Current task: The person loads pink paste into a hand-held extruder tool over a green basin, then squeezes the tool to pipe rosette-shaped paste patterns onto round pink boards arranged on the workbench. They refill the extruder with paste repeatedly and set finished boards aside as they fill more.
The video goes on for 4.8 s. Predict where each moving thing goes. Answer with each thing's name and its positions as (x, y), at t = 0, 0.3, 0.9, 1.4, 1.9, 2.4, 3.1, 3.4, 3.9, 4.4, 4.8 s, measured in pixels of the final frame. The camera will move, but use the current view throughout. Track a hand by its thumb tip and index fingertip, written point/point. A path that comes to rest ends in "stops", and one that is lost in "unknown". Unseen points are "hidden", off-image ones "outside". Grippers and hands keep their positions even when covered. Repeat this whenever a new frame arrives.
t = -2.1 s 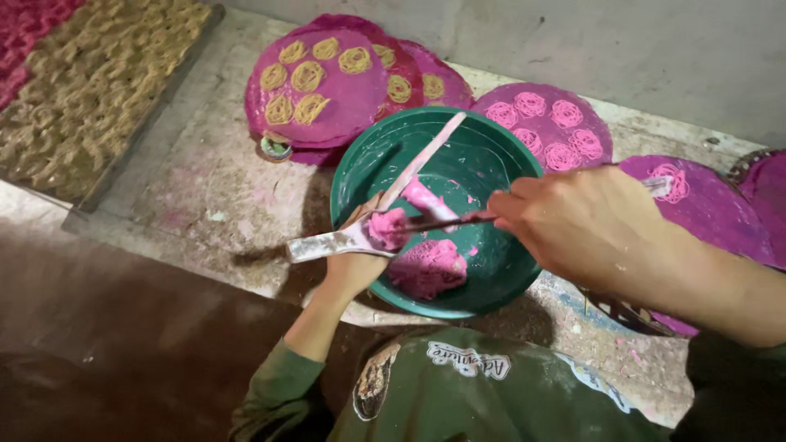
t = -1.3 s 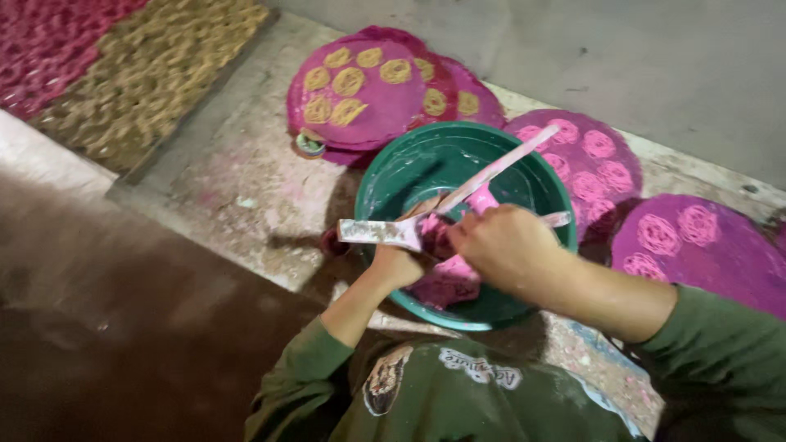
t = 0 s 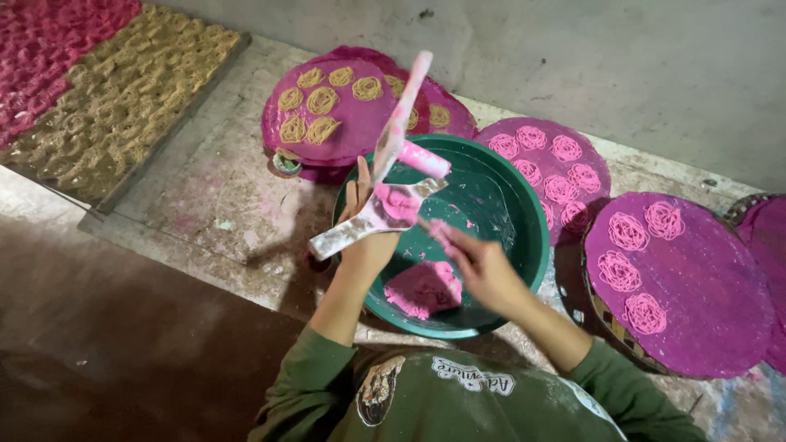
metal hand-held paste extruder: (388, 205) (386, 226) (329, 202) (469, 232) (584, 256) outside outside outside (775, 337) (784, 335) (761, 322)
long paste-covered spatula knife: (442, 237) (465, 243) (480, 263) (458, 255) stops
left hand: (405, 215)/(387, 182) (395, 214)/(383, 185) (352, 218)/(348, 202) (490, 234)/(465, 188) (605, 290)/(594, 258) (782, 428)/(776, 394) outside (775, 278)/outside (681, 246)/(698, 249) (694, 241)/(710, 247) (678, 234)/(691, 261)
right hand: (448, 251)/(439, 225) (471, 244)/(456, 235) (489, 263)/(475, 252) (492, 240)/(495, 217) outside outside outside outside outside/(783, 416) outside outside/(774, 372)

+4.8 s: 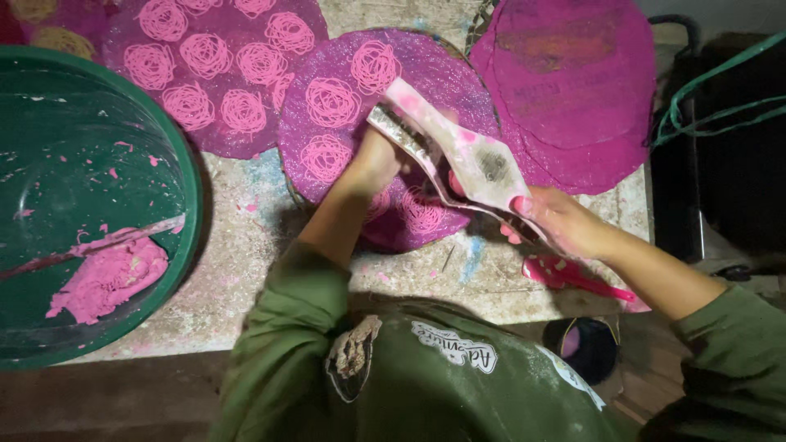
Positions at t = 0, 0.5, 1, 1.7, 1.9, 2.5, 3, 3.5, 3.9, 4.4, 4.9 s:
metal hand-held paste extruder: (481, 172) (491, 166) (420, 116) (437, 102) (431, 90) (459, 84) (437, 56) (439, 51) (455, 32) (461, 30) (484, 126)
left hand: (397, 95)/(421, 122) (396, 154)/(387, 122) (277, 34)/(315, 52) (309, 35)/(337, 50) (300, 10)/(339, 19) (371, 79)/(375, 59) outside outside outside (388, 26)/(407, 44) (367, 39)/(406, 63)
right hand: (518, 199)/(499, 218) (529, 196)/(499, 221) (459, 136)/(464, 164) (472, 119)/(487, 151) (468, 107)/(472, 139) (499, 103)/(480, 139) (473, 68)/(476, 97) (472, 63)/(485, 102) (491, 46)/(500, 78) (494, 51)/(492, 77) (521, 134)/(524, 181)

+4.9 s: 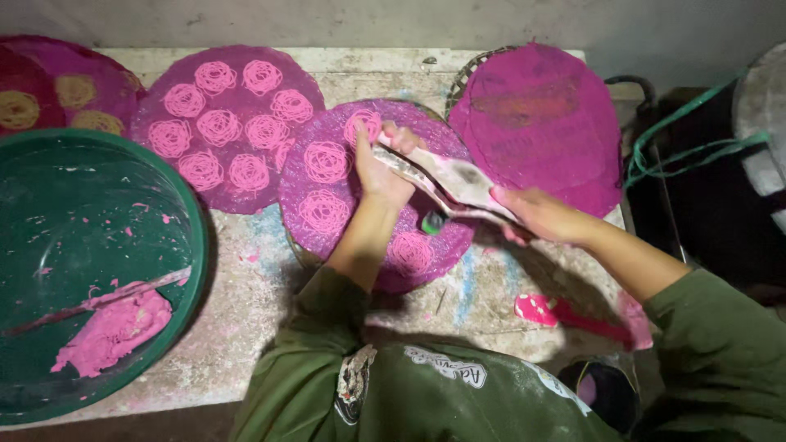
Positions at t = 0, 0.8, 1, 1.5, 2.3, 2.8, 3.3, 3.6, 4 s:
metal hand-held paste extruder: (461, 184) (454, 177) (460, 156) (474, 140) (574, 226) (621, 270) (606, 273) (580, 272) (348, 303)
left hand: (352, 114)/(386, 133) (349, 118)/(376, 138) (363, 99)/(386, 117) (408, 137)/(426, 151) (447, 200)/(449, 194) (426, 177)/(421, 168) (412, 162)/(417, 148) (419, 168)/(420, 160) (311, 328)/(340, 292)
right hand: (496, 190)/(504, 232) (486, 184)/(497, 215) (496, 166)/(507, 180) (503, 159)/(512, 183) (594, 273)/(546, 267) (629, 315)/(580, 298) (613, 319)/(570, 301) (585, 320)/(542, 304) (372, 366)/(384, 327)

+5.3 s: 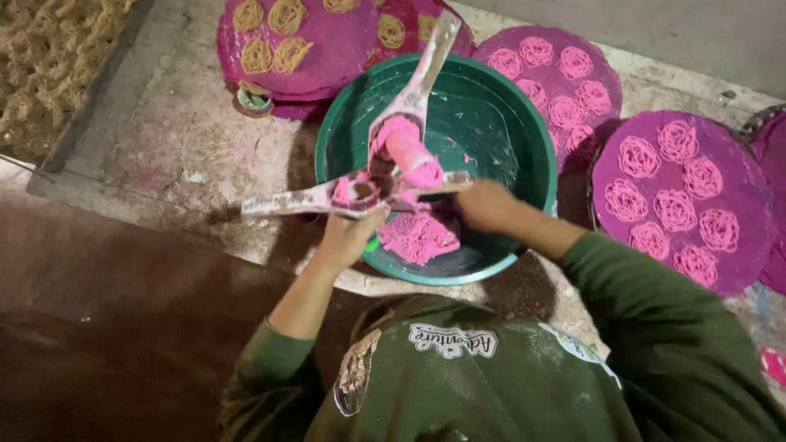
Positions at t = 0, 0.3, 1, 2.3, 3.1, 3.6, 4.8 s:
metal hand-held paste extruder: (378, 184) (364, 197) (357, 190) (347, 210) (330, 197) (361, 214) (419, 212)
long paste-covered spatula knife: (442, 207) (464, 182) (497, 191) (509, 202) (475, 221) (450, 210) (506, 213)
left hand: (386, 210)/(385, 203) (371, 232)/(371, 219) (366, 226)/(372, 214) (366, 244)/(342, 177) (356, 221)/(337, 193) (382, 218)/(377, 203) (431, 216)/(427, 178)
right hand: (452, 214)/(455, 209) (489, 199)/(483, 192) (514, 217)/(482, 182) (535, 222)/(520, 193) (500, 232)/(466, 219) (470, 221)/(457, 212) (466, 227)/(454, 216)

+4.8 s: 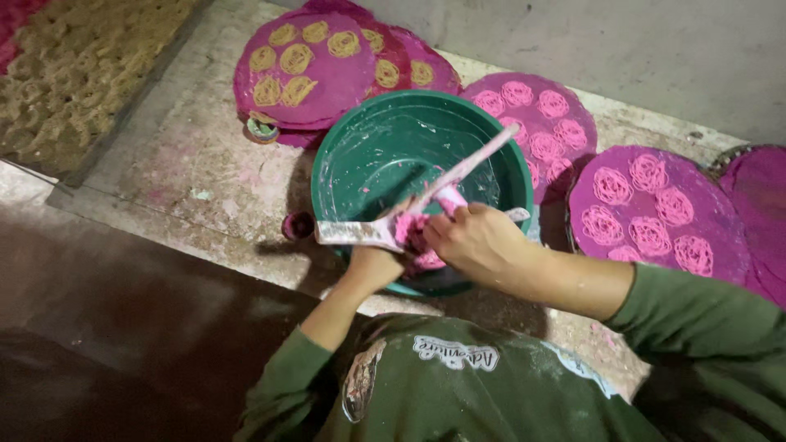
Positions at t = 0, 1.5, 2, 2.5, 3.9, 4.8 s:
metal hand-held paste extruder: (408, 228) (355, 178) (377, 212) (333, 184) (721, 307) outside
long paste-covered spatula knife: (481, 223) (423, 219) (477, 203) (489, 197) (450, 252) (450, 252)
round woven tray with pink mat and pink rosettes: (658, 227) (658, 227) (658, 227) (658, 227) (658, 227) (604, 227)
left hand: (418, 232)/(416, 198) (369, 180)/(329, 131) (396, 221)/(389, 177) (353, 188)/(344, 165) (678, 313)/(670, 284) (523, 223)/(516, 206)
right hand: (448, 239)/(438, 229) (448, 230)/(434, 213) (473, 213)/(450, 207) (480, 209)/(466, 194) outside/(695, 352) outside

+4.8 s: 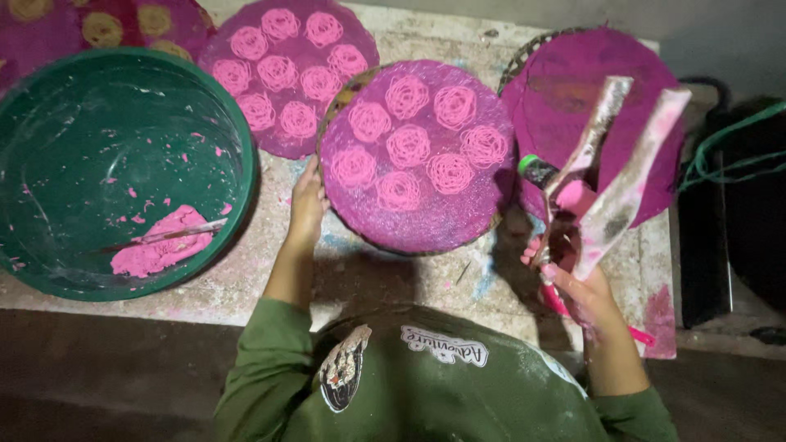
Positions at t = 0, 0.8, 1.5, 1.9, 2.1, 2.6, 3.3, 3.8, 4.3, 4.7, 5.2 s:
metal hand-held paste extruder: (589, 209) (484, 205) (470, 210) (482, 196) (481, 197) (511, 210) (524, 190) (529, 180) (543, 177) (601, 246) (472, 239)
left hand: (318, 173)/(318, 155) (393, 119)/(410, 127) (388, 121)/(403, 134) (398, 113)/(434, 123) (422, 162)/(443, 186) (407, 131)/(462, 127) (444, 105)/(458, 126) (447, 94)/(464, 114) (471, 145)/(475, 160) (331, 179)/(339, 167) (425, 253)/(435, 218)
right hand: (548, 271)/(551, 231) (527, 224)/(518, 268) (504, 228)/(509, 272) (510, 221)/(505, 240) (510, 223)/(507, 242) (560, 235)/(524, 264) (559, 209)/(558, 236) (562, 202)/(565, 230) (569, 207)/(559, 219) (609, 275)/(614, 279) (495, 293)/(476, 281)

